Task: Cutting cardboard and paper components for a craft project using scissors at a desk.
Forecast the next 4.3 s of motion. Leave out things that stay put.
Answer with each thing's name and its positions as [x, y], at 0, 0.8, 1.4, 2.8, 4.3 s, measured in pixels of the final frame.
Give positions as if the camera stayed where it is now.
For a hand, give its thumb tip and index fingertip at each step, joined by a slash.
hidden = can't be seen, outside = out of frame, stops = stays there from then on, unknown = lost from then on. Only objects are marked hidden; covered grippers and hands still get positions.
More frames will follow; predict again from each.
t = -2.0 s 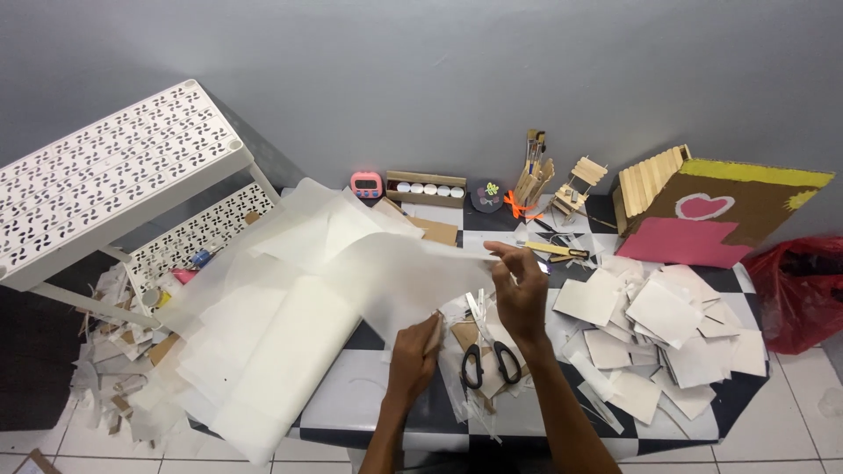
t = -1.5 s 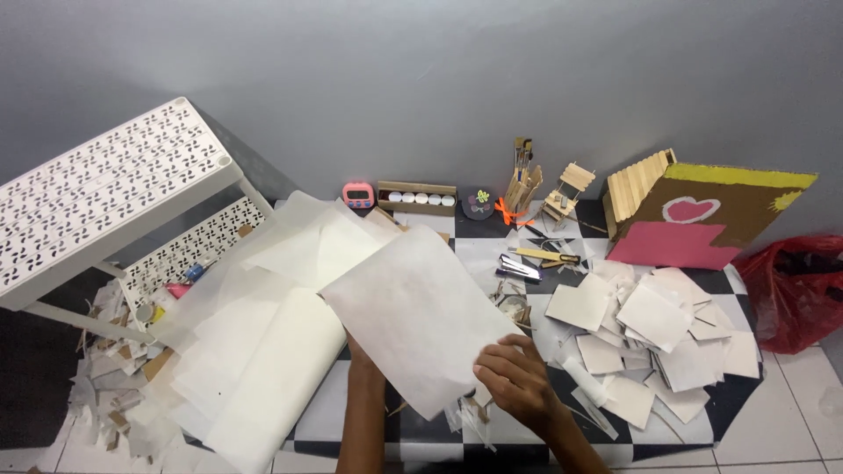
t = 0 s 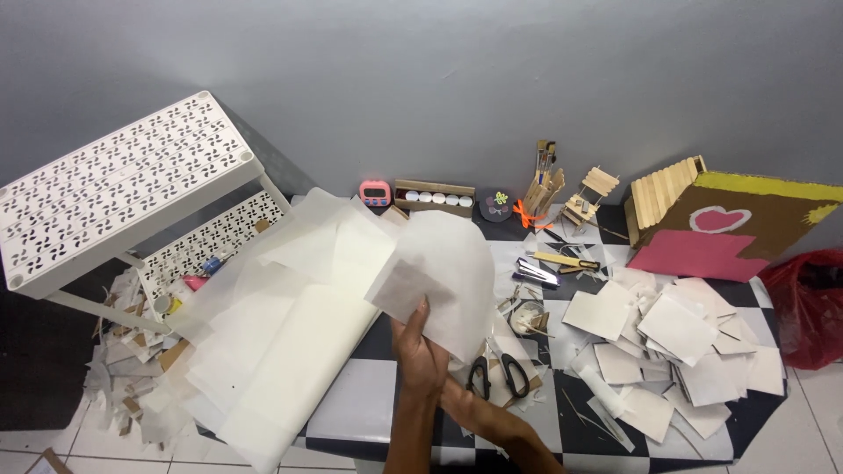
translucent white paper sheet: [441, 276] [446, 274] [456, 264] [464, 274] [450, 273]
small brown cardboard square: [410, 291] [425, 299] stops
left hand: [423, 302]/[408, 278] [412, 328]/[407, 307] [409, 314]/[396, 339] [406, 313]/[403, 303] [414, 321]/[408, 299]
right hand: [465, 392]/[421, 361] [462, 296]/[464, 270] [472, 294]/[482, 272] [471, 296]/[480, 275] [463, 303]/[469, 284]

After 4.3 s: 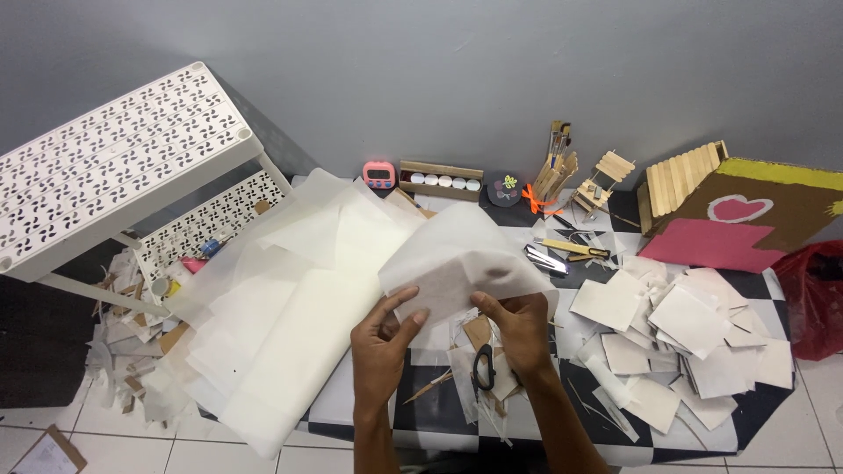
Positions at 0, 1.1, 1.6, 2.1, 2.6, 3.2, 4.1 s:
translucent white paper sheet: [461, 263] [460, 264] [421, 253] [424, 255] [406, 243] [415, 260] [415, 260]
small brown cardboard square: [435, 292] [429, 293] [402, 279] [399, 279] [399, 272] [419, 285] [426, 290]
black-handled scissors: [483, 358] [483, 358] [489, 353] [502, 351] [539, 382] [497, 351] [492, 343]
left hand: [423, 313]/[416, 289] [441, 309]/[424, 288] [409, 292]/[393, 275] [408, 293]/[389, 274] [408, 286]/[387, 266] [425, 300]/[408, 280] [433, 304]/[419, 284]
right hand: [473, 295]/[480, 274] [466, 295]/[471, 273] [478, 354]/[492, 336] [494, 367]/[505, 355] [547, 448]/[528, 370] [509, 393]/[485, 341] [490, 375]/[480, 331]

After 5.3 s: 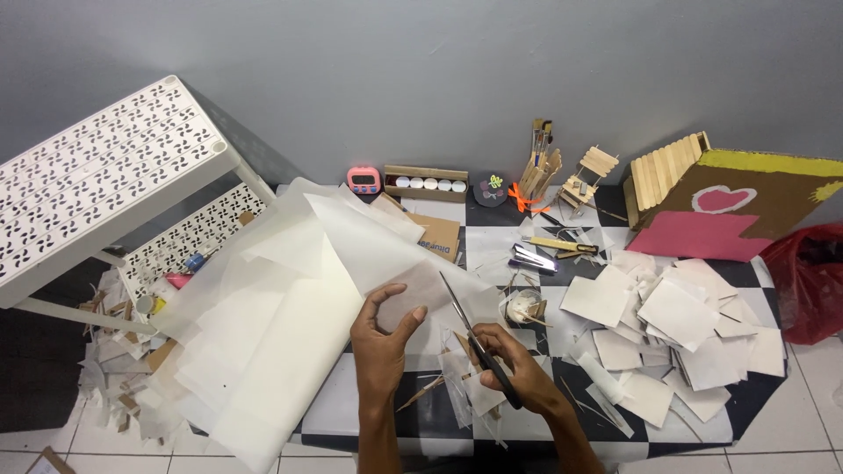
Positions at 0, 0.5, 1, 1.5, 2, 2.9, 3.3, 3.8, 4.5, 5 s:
translucent white paper sheet: [402, 266] [402, 265] [402, 266] [403, 266] [404, 266] [413, 258] [414, 256] [409, 272] [432, 273] [458, 272]
small brown cardboard square: [412, 294] [413, 292] [412, 293] [412, 294] [413, 294] [429, 297] [430, 298] [389, 293] [407, 291] [438, 289]
black-handled scissors: [481, 346] [481, 346] [479, 346] [477, 344] [476, 344] [482, 336] [482, 336] [502, 350] [510, 323] [522, 321]
left hand: [421, 308]/[405, 289] [422, 308]/[406, 288] [421, 309]/[405, 289] [421, 308]/[407, 289] [422, 310]/[406, 288] [439, 313]/[425, 291] [440, 314]/[425, 292] [393, 307]/[385, 280] [405, 309]/[416, 274] [431, 307]/[446, 281]
right hand: [481, 377]/[468, 336] [478, 375]/[467, 339] [476, 375]/[469, 336] [476, 375]/[468, 336] [473, 379]/[468, 338] [466, 372]/[471, 335] [469, 371]/[472, 334] [510, 385]/[514, 375] [519, 358]/[498, 323] [528, 352]/[507, 318]

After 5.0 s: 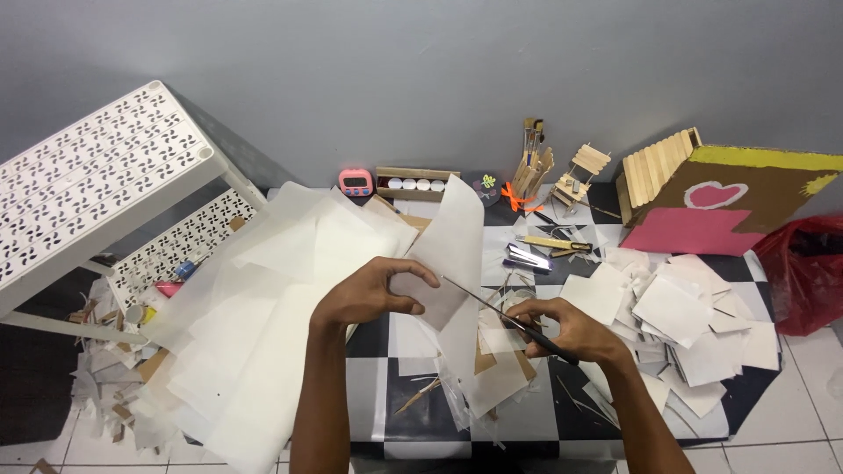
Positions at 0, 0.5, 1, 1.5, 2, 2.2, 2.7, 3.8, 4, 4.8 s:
translucent white paper sheet: [450, 276] [475, 277] [470, 281] [471, 280] [464, 288] [463, 299] [467, 313] [472, 334] [474, 335] [498, 310]
small brown cardboard square: [431, 294] [443, 292] [441, 300] [438, 295] [432, 294] [434, 299] [439, 305] [441, 322] [442, 322] [432, 306]
black-handled scissors: [516, 324] [524, 327] [516, 333] [514, 327] [507, 323] [503, 322] [498, 323] [489, 329] [488, 329] [462, 360]
left hand: [425, 313]/[439, 286] [438, 314]/[457, 284] [433, 318]/[454, 287] [430, 310]/[449, 278] [426, 311]/[446, 279] [428, 314]/[448, 284] [432, 321]/[453, 290] [434, 332]/[456, 304] [435, 334]/[458, 307] [433, 320]/[439, 292]
right hand: [523, 355]/[502, 321] [526, 358]/[511, 326] [516, 360]/[502, 319] [514, 357]/[502, 318] [506, 354]/[493, 313] [500, 357]/[488, 315] [496, 354]/[486, 314] [487, 357]/[477, 321] [483, 355]/[476, 324] [466, 327]/[456, 340]

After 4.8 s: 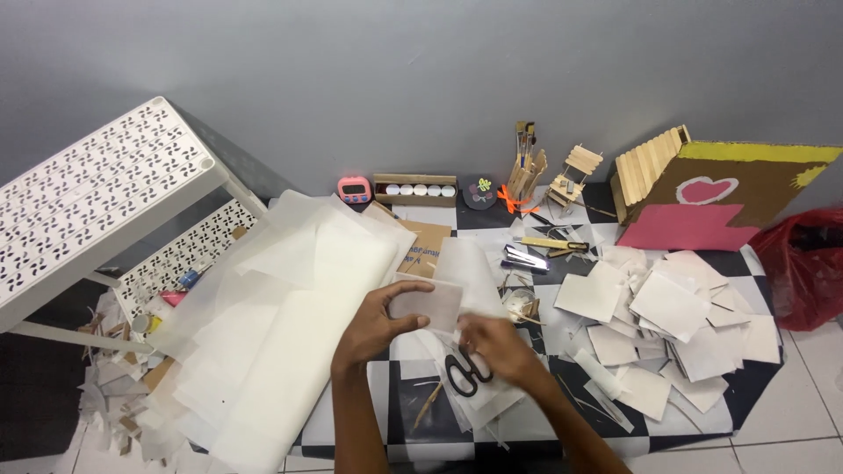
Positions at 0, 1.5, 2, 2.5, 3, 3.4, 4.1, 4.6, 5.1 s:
small brown cardboard square: [425, 304] [376, 303] [505, 306] [506, 307] [515, 311] [516, 310] [510, 309] [461, 293] [483, 341]
flat wooden glue stick: [527, 319] [535, 321] [530, 315] [528, 314] [533, 313] [548, 308] [553, 308] [559, 304] [534, 313]
left hand: [427, 318]/[432, 291] [395, 299]/[384, 286] [509, 314]/[504, 290] [510, 321]/[508, 295] [514, 319]/[515, 298] [514, 317]/[513, 295] [526, 320]/[511, 293] [475, 279]/[476, 266] [500, 327]/[482, 319]
right hand: [462, 326]/[453, 339] [533, 326]/[558, 314] [526, 315]/[528, 313] [526, 313]/[526, 308] [528, 316]/[525, 311] [562, 313]/[559, 309] [576, 315]/[572, 309] [592, 318]/[587, 302] [566, 325]/[566, 308]

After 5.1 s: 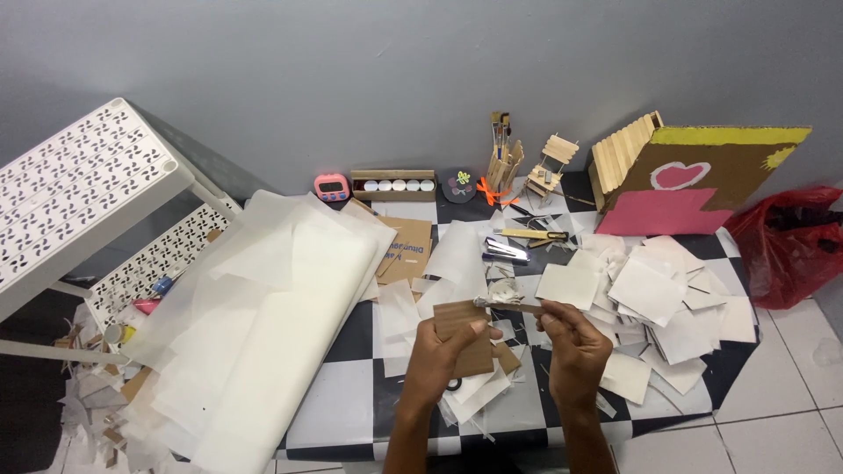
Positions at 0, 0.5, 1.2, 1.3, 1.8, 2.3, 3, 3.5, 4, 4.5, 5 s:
small brown cardboard square: [464, 337] [467, 341] [430, 312] [430, 312] [434, 312] [433, 312] [423, 305] [424, 304] [425, 304] [432, 312] [429, 310]
flat wooden glue stick: [514, 307] [516, 310] [521, 315] [519, 314] [514, 311] [519, 306] [504, 316] [512, 307] [521, 299] [520, 303] [498, 324]
left hand: [480, 322]/[463, 315] [486, 323]/[486, 317] [426, 298]/[431, 284] [446, 305]/[428, 282] [451, 308]/[432, 285] [445, 308]/[432, 288] [426, 305]/[408, 295] [429, 306]/[413, 295] [428, 308]/[413, 297] [441, 316]/[412, 315] [437, 312]/[414, 295]
right hand: [546, 317]/[546, 300] [548, 320]/[546, 305] [553, 324]/[549, 309] [551, 324]/[547, 309] [549, 320]/[545, 307] [550, 319]/[546, 308] [533, 322]/[529, 308] [543, 316]/[539, 302] [551, 312]/[550, 298] [550, 315]/[548, 301] [529, 327]/[524, 316]

